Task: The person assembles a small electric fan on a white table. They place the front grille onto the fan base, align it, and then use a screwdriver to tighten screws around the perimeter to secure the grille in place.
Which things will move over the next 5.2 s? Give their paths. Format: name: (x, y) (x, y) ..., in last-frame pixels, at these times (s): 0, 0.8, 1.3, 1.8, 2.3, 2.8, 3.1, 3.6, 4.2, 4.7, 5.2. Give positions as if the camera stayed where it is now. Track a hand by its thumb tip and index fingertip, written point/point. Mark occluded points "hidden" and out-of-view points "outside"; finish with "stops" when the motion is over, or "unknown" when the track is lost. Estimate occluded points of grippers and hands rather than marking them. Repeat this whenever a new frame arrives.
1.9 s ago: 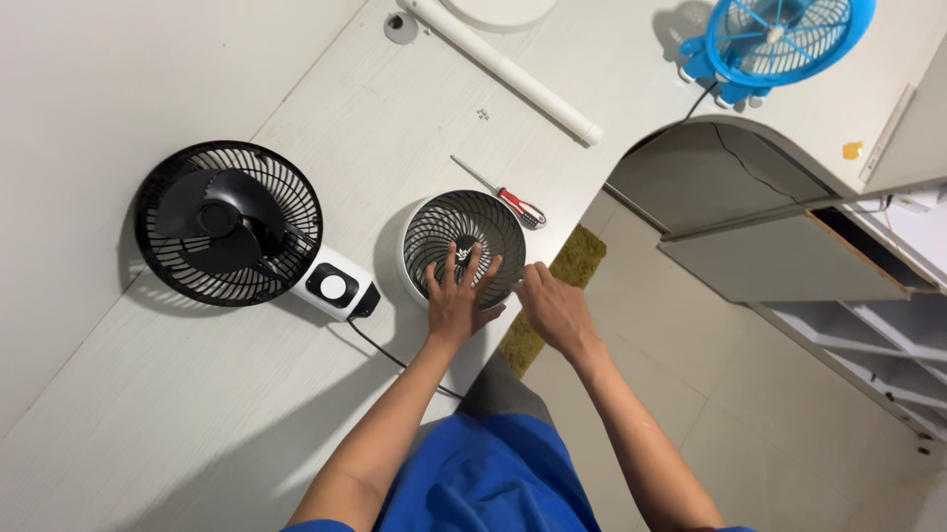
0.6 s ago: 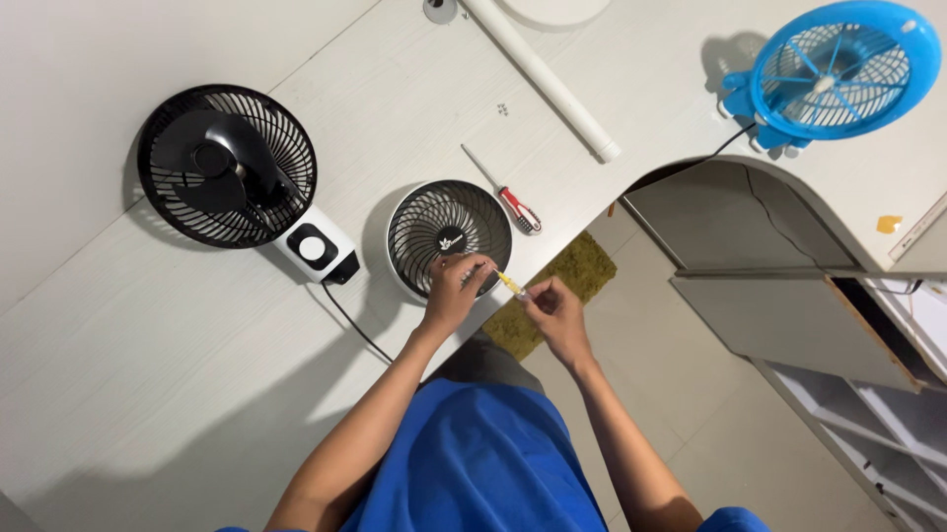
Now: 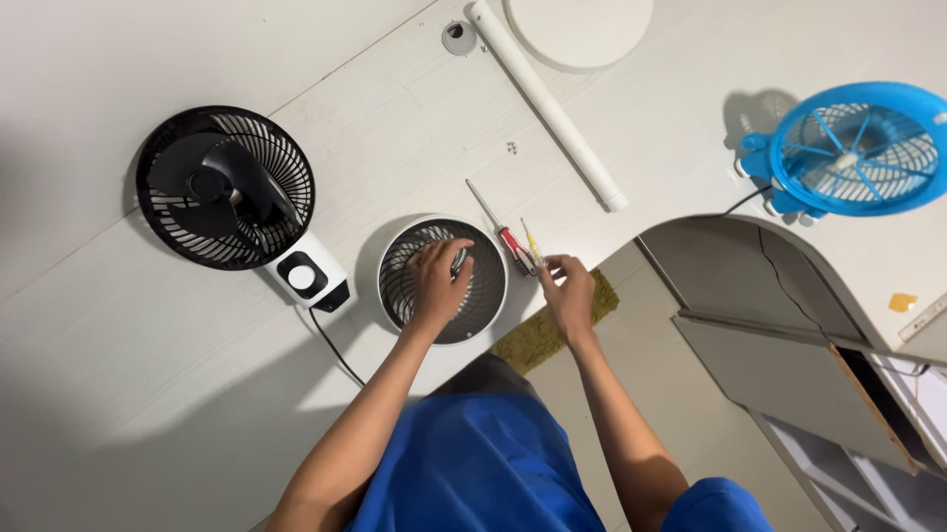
small yellow screwdriver with red cap: (534, 248) (525, 226) (526, 237) stops
white-rimmed front fan grille: (441, 279) (441, 279) (444, 286) (442, 293) (459, 288) (426, 284) (419, 290) (429, 288) (409, 290) stops
black and white fan body: (235, 199) (235, 199) (235, 199) (235, 199) (235, 199) (235, 199) (235, 199) (235, 199) (235, 199) (249, 234) (228, 258)
left hand: (470, 260)/(470, 245) (477, 246)/(478, 220) (428, 303)/(377, 282) (413, 310)/(372, 294) (400, 297)/(405, 283) (371, 312)/(373, 294) (381, 320)/(363, 304) (385, 318)/(367, 305) (313, 305)/(284, 306) (295, 303)/(280, 291) (279, 326)/(265, 314)
right hand: (541, 268)/(546, 264) (530, 243)/(542, 230) (485, 276)/(505, 247) (494, 286)/(510, 259) (494, 290)/(489, 269) (383, 332)/(376, 310) (387, 355)/(375, 338) (492, 292)/(504, 253) (338, 313)/(336, 273) (302, 302)/(314, 266) (279, 326)/(294, 282)

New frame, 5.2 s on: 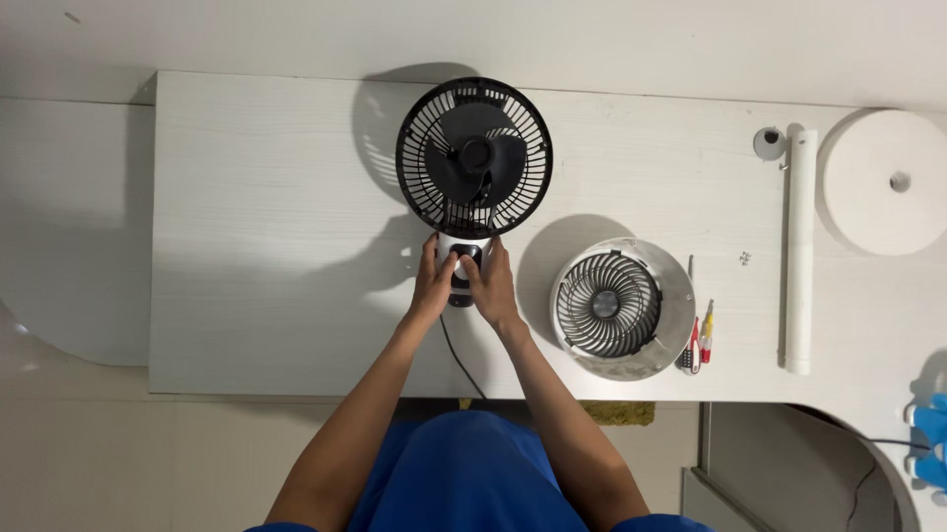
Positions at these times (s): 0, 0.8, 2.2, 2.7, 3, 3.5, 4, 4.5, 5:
white-rimmed front fan grille: (620, 307) (620, 307) (630, 258) (627, 251) (625, 249) (612, 238) stops
left hand: (452, 253)/(439, 231) (503, 296)/(496, 263) (554, 272)/(547, 240) (562, 270)/(547, 240) (558, 263)/(543, 236) (561, 293)/(542, 265) (427, 223)/(385, 200) (416, 193)/(398, 163) (408, 206)/(402, 175)
right hand: (464, 257)/(495, 229) (509, 288)/(540, 263) (681, 293)/(693, 265) (681, 288)/(690, 259) (676, 292)/(687, 264) (672, 295)/(700, 274) (494, 248)/(507, 229) (489, 213)/(482, 210) (539, 230)/(505, 208)

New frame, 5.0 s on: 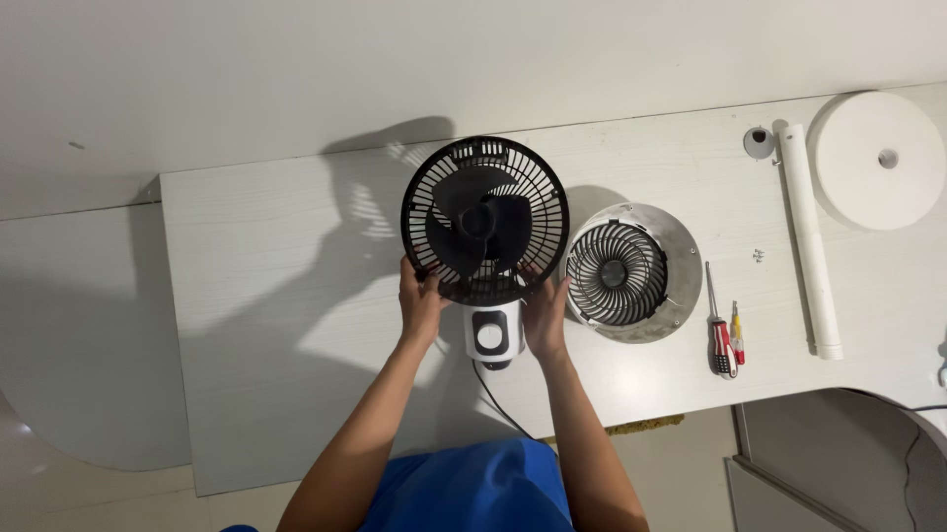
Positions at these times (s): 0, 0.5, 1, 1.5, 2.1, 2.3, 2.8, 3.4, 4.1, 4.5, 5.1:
black and white fan body: (485, 236) (506, 259) (520, 261) (511, 293) (498, 302) (527, 288) (591, 307) (632, 323) (610, 327) (599, 333) (536, 315)
left hand: (433, 276)/(423, 247) (452, 276)/(452, 260) (461, 277)/(462, 254) (473, 301)/(490, 289) (499, 289)/(510, 284) (497, 301)/(508, 303) (536, 338)/(545, 326) (509, 326)/(517, 317) (491, 355)/(490, 343) (495, 339)/(491, 341) (454, 292)/(467, 292)
right hand: (563, 278)/(524, 261) (549, 268)/(533, 264) (566, 280)/(546, 276) (567, 311)/(555, 292) (558, 335)/(566, 308) (583, 327)/(589, 303) (637, 342)/(629, 326) (690, 373)/(672, 355) (670, 376)/(650, 364) (657, 374)/(629, 352) (581, 315)/(571, 296)

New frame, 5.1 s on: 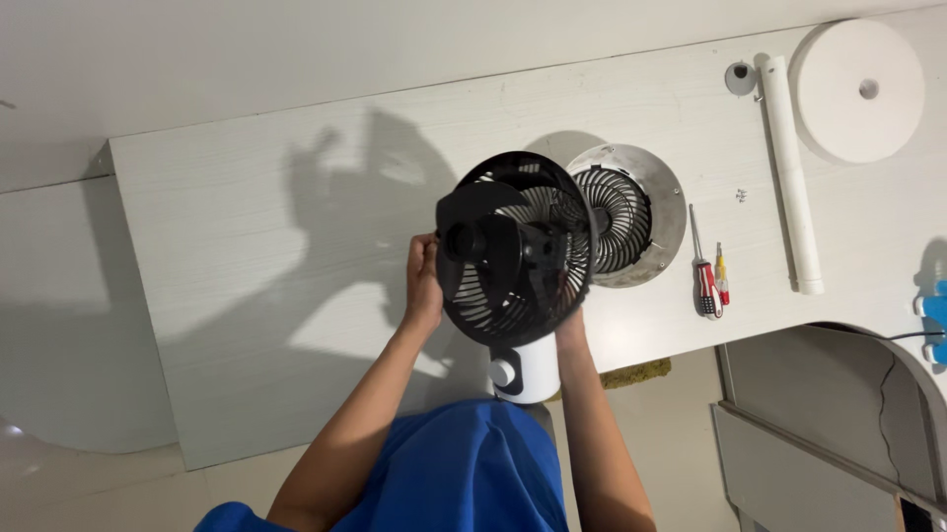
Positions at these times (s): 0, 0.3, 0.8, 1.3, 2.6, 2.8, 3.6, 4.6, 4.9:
black and white fan body: (516, 263) (503, 252) (492, 247) (478, 248) (449, 256) stops
small dark screw: hidden hidden hidden hidden hidden (562, 311) (637, 321) (627, 315) (624, 314)
left hand: (431, 241)/(445, 242) (420, 239)/(426, 238) (413, 229)/(417, 231) (402, 233)/(404, 233) (529, 310)/(530, 305) (557, 314)/(559, 311) (616, 332)/(617, 323) (578, 337)/(575, 326) (542, 337)/(540, 325)
right hand: (562, 263)/(552, 245) (535, 250)/(526, 230) (517, 254)/(506, 241) (510, 258)/(498, 250) (539, 309)/(529, 304) (562, 314)/(555, 311) (636, 322)/(636, 317) (627, 322)/(630, 307) (574, 319)/(570, 310)

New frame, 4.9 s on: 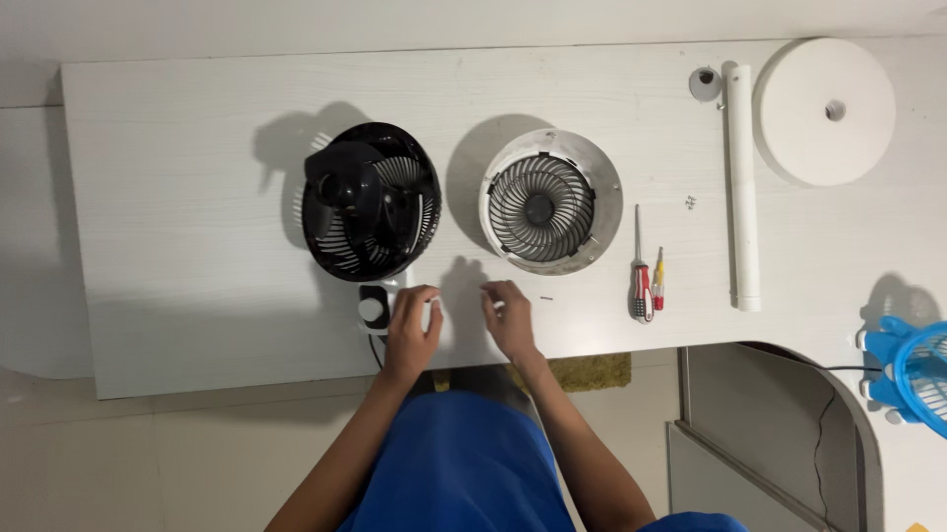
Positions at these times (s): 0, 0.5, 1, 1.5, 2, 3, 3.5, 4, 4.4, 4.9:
white-rimmed front fan grille: (549, 202) (549, 202) (549, 202) (549, 202) (549, 202) (549, 202) (540, 199) (538, 206) (534, 211) (527, 195)
black and white fan body: (371, 216) (382, 219) (383, 215) (395, 227) (401, 241) (533, 282) (574, 263) (582, 244) (577, 230) (542, 214)
left hand: (437, 304)/(434, 291) (335, 234)/(304, 220) (336, 223)/(330, 214) (357, 228)/(361, 206) (356, 213)/(394, 227) (465, 255)/(475, 241) (496, 224)/(470, 185) (480, 244)/(468, 196) (485, 258)/(465, 217) (469, 209)/(461, 166)
right hand: (486, 297)/(485, 287) (442, 229)/(430, 216) (435, 226)/(416, 216) (441, 238)/(431, 227) (456, 262)/(451, 236) (580, 333)/(594, 311) (613, 321)/(634, 304) (613, 294)/(648, 282) (600, 273)/(644, 265) (563, 246)/(615, 236)

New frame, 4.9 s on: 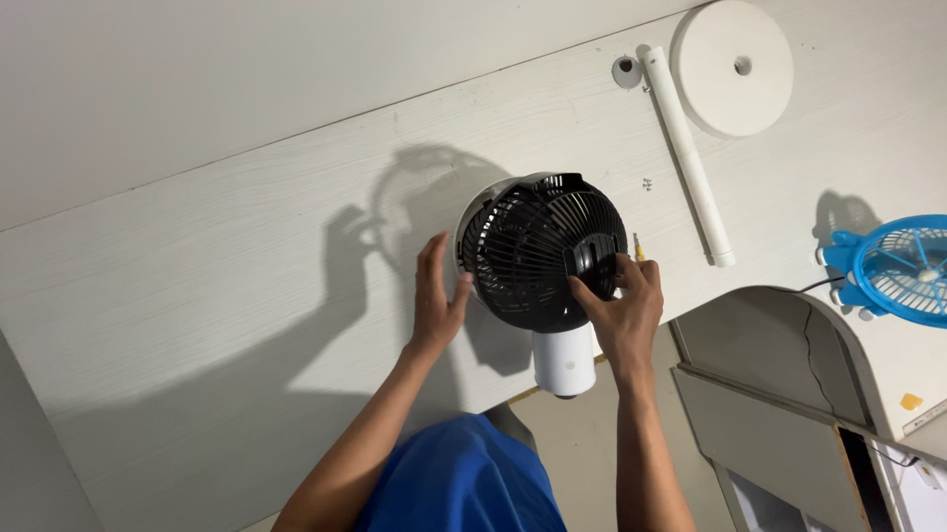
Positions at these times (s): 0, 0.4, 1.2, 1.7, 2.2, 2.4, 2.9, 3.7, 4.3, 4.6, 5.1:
black and white fan body: (545, 263) (541, 261) (539, 255) (538, 254) (536, 254) (536, 254) (537, 251) stops
left hand: (468, 273)/(444, 234) (489, 278)/(455, 226) (485, 277)/(466, 225) (485, 282)/(462, 225) (484, 282)/(465, 223) (483, 288)/(465, 224) (481, 287)/(465, 227) (486, 298)/(466, 226) (488, 300)/(462, 227) stops
right hand: (571, 283)/(612, 257) (558, 275)/(601, 247) (543, 265)/(582, 237) (544, 268)/(583, 241) (543, 265)/(583, 238) (543, 264)/(582, 238) (543, 264)/(581, 234) (552, 269)/(591, 229) (546, 265)/(580, 220) stops

